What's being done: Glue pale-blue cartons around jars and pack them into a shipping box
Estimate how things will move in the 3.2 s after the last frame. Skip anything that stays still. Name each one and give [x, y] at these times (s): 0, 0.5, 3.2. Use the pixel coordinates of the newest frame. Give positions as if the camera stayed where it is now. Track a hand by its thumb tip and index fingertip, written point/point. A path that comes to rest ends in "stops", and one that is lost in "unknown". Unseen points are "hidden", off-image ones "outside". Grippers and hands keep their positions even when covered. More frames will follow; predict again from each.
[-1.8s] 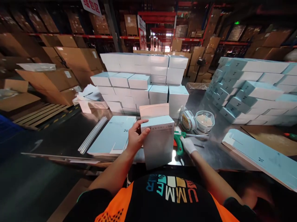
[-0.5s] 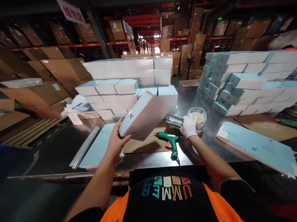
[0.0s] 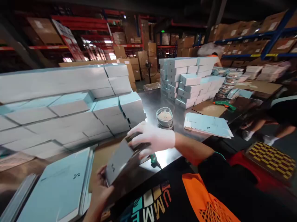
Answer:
pale-blue carton: [122, 163] [110, 168] [120, 173]
left hand: [116, 178]/[105, 166] [112, 180]/[111, 174] [112, 171]/[103, 167]
right hand: [136, 153]/[130, 144] [121, 171]/[121, 148] [128, 170]/[129, 153]

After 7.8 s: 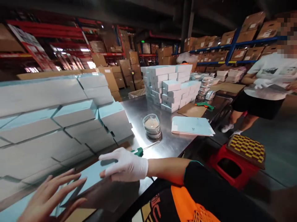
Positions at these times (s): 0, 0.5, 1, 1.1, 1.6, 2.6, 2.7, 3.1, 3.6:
pale-blue carton: [95, 188] [112, 157] [123, 137] [129, 136] [135, 126] [144, 127] [145, 127] [107, 151] [96, 186]
clear glass lidded jar: [151, 123] [151, 124] [148, 134] hidden hidden hidden [157, 120] [136, 129] [86, 179]
right hand: [101, 182]/[100, 178] [149, 129]/[147, 126] [143, 149]/[135, 139] [137, 148]/[133, 139] [141, 135]/[138, 133] unknown

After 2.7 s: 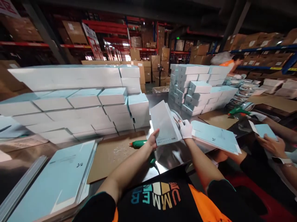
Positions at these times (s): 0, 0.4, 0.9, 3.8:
pale-blue carton: [164, 123] [129, 135] [115, 160] [122, 156]
clear glass lidded jar: [177, 120] [160, 123] [119, 149] hidden
left hand: [161, 128]/[163, 131] [126, 152]/[115, 140] [119, 168]/[106, 156] [112, 157]/[112, 150]
right hand: [181, 118]/[183, 123] [174, 118]/[174, 118] [129, 134]/[134, 137] [127, 142]/[129, 133]

